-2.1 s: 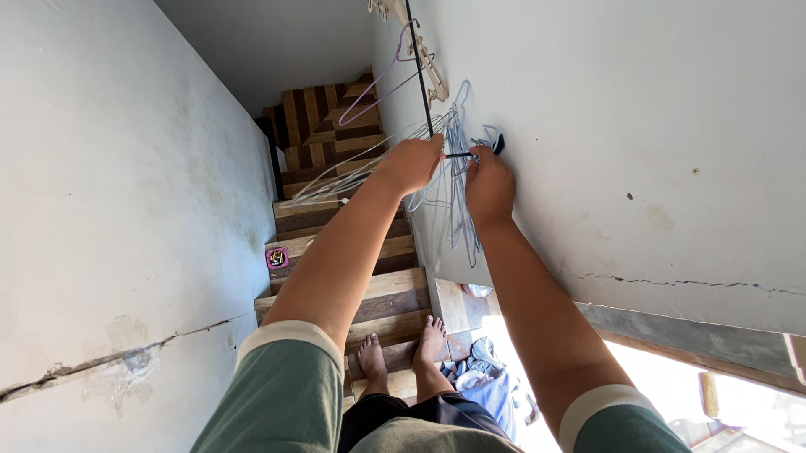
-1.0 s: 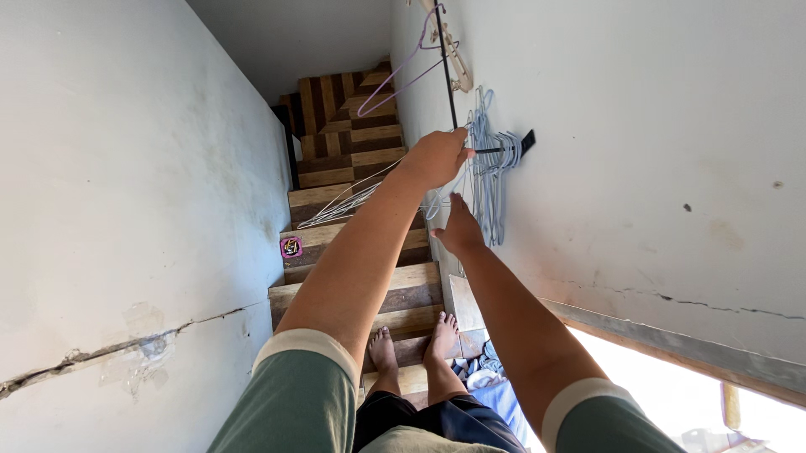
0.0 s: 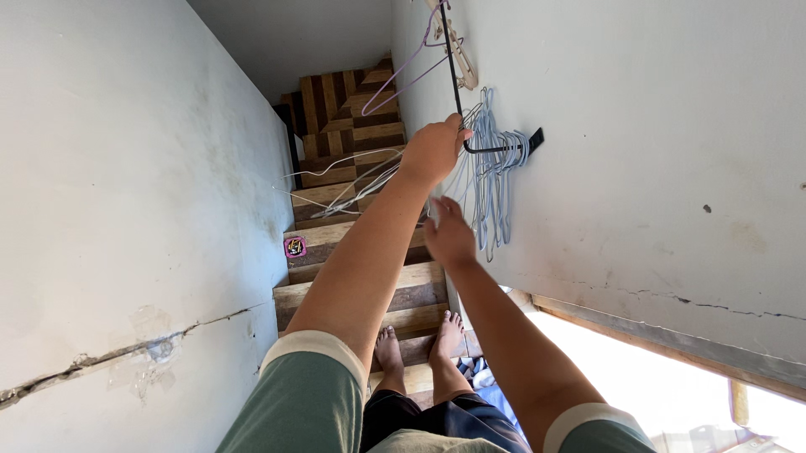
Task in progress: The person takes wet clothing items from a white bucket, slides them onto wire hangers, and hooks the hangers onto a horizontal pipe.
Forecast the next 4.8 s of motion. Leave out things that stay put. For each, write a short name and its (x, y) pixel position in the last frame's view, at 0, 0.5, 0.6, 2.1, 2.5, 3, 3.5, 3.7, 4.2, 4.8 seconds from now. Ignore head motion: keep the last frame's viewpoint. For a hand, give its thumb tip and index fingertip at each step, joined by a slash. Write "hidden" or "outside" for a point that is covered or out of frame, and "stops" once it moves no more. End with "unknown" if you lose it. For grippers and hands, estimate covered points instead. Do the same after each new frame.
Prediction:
bunch of silver wire hangers: (403, 186) (425, 198) (426, 199) (348, 337) outside outside outside outside outside outside
left hand: (469, 131)/(453, 132) (473, 118)/(458, 127) (473, 117)/(462, 127) (383, 298)/(389, 281) outside/(598, 409) outside outside outside outside outside
right hand: (432, 220)/(436, 199) (484, 146)/(470, 150) (483, 147)/(469, 149) (399, 345)/(405, 313) outside/(583, 428) outside outside outside outside outside

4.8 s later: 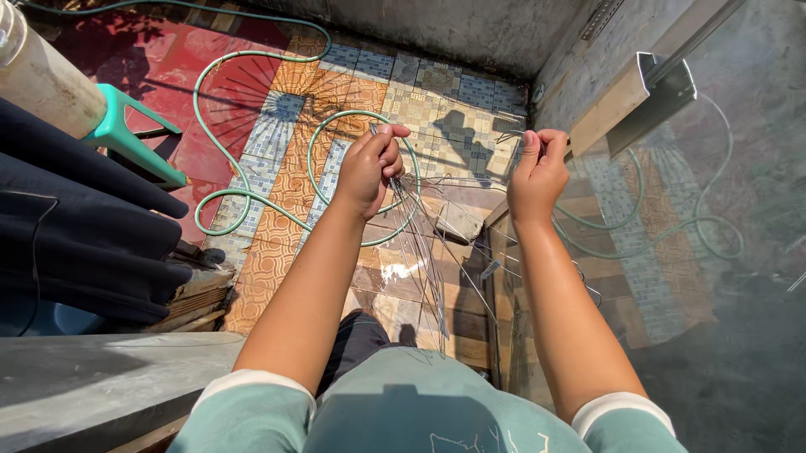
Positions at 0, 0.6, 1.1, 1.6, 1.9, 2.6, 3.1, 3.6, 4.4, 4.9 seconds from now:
bunch of silver wire hangers: (422, 233) (238, 16) outside outside outside outside outside outside outside outside
left hand: (383, 126)/(402, 134) outside outside outside outside outside outside outside outside outside
right hand: (533, 132)/(536, 141) outside outside outside outside outside outside outside outside outside

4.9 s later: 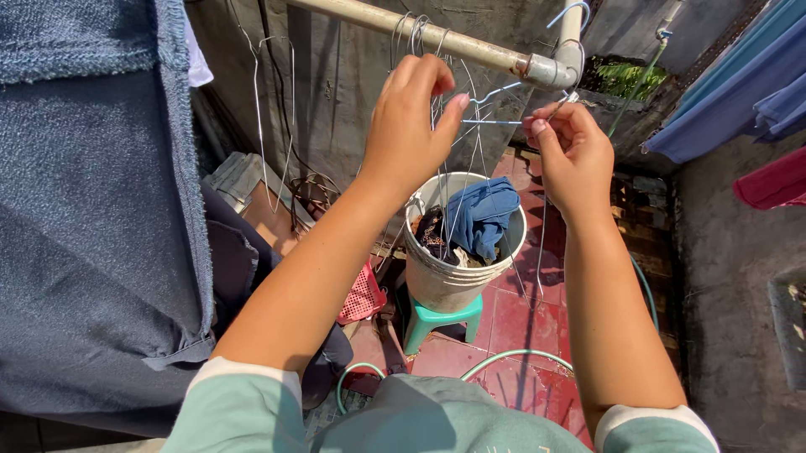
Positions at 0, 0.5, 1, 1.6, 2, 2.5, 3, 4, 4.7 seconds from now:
bunch of silver wire hangers: (435, 138) (386, 137) (379, 129) (344, 114) (372, 130) (368, 144) stops
single silver wire hanger: (544, 189) (537, 181) (519, 178) (478, 208) (534, 209) (577, 200) (592, 166) (531, 198) (530, 219)
black dress with gold floral print: (432, 233) (432, 233) (432, 233) (432, 233) (432, 233) (436, 229) (429, 235) (473, 193) (496, 175)
left hand: (461, 108)/(445, 94) (414, 218)/(416, 174) (413, 172)/(409, 153) (377, 172)/(365, 163) (418, 161)/(411, 139) (455, 252)/(451, 250) (440, 248)/(433, 250) (509, 197)/(502, 195) (495, 177)/(484, 162)
right hand: (538, 121)/(537, 116) (534, 114)/(530, 109) (510, 114)/(503, 101) (490, 132)/(482, 127) (566, 218)/(562, 216) (603, 208)/(600, 200) (596, 180)/(593, 192) (511, 194)/(515, 199) (499, 220)/(512, 221)

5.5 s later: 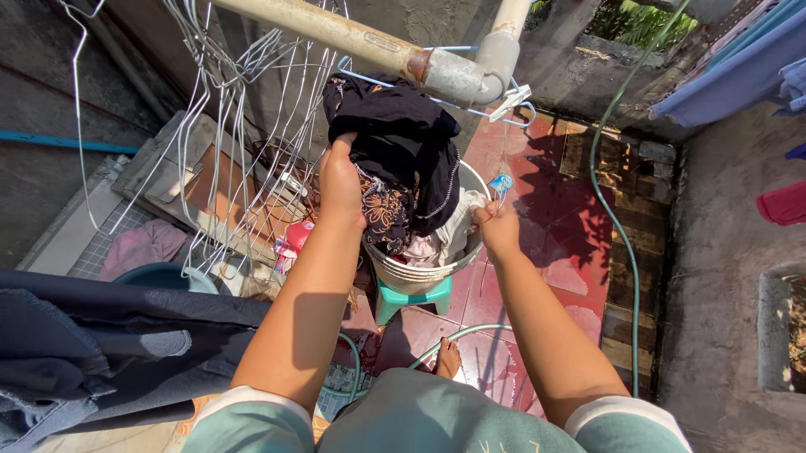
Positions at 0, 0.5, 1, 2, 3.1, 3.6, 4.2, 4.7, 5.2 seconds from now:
single silver wire hanger: (499, 204) (606, 217) outside outside hidden hidden hidden hidden hidden
black dress with gold floral print: (397, 157) (463, 268) outside hidden hidden hidden hidden hidden hidden
left hand: (350, 134)/(365, 134) (401, 177)/(419, 165) (498, 281)/(490, 255) unknown
right hand: (477, 205)/(481, 206) (581, 274)/(590, 302) outside outside unknown

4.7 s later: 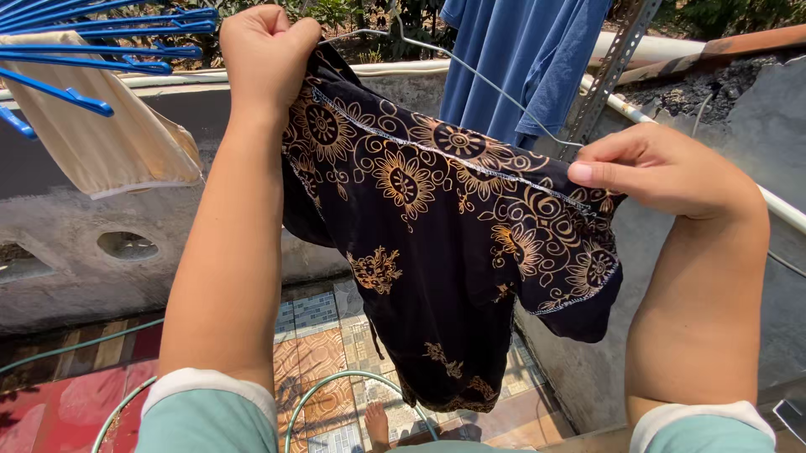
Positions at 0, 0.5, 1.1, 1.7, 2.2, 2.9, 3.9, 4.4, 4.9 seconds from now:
single silver wire hanger: (422, 88) outside outside outside outside outside hidden hidden hidden
black dress with gold floral print: (435, 226) (367, 128) (370, 75) (464, 42) (474, 1) outside (315, 305) hidden hidden
left hand: (306, 24)/(281, 54) outside outside outside outside outside outside outside outside
right hand: (585, 167)/(614, 184) (513, 88)/(524, 101) outside/(494, 19) outside outside outside (80, 373)/(31, 309) outside outside

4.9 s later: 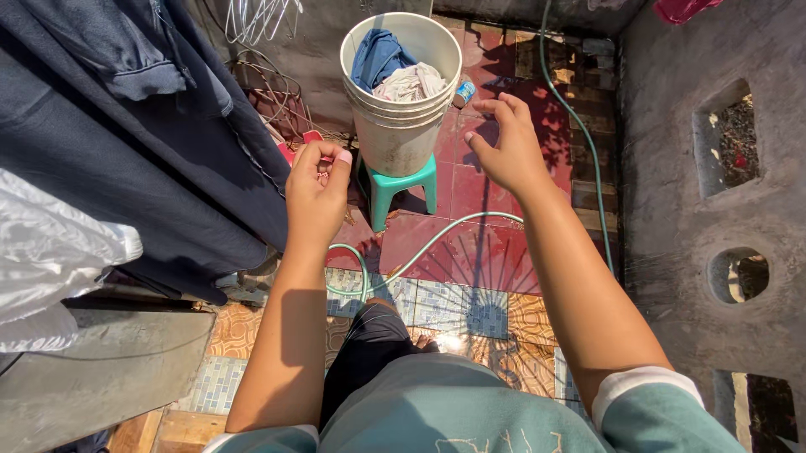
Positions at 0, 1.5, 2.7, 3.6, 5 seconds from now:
white and pale pink garment: (411, 84) (409, 29) (378, 14) (218, 34) (214, 37)
left hand: (345, 155)/(341, 158) outside outside outside outside
right hand: (467, 138)/(478, 104) (453, 12)/outside outside outside outside

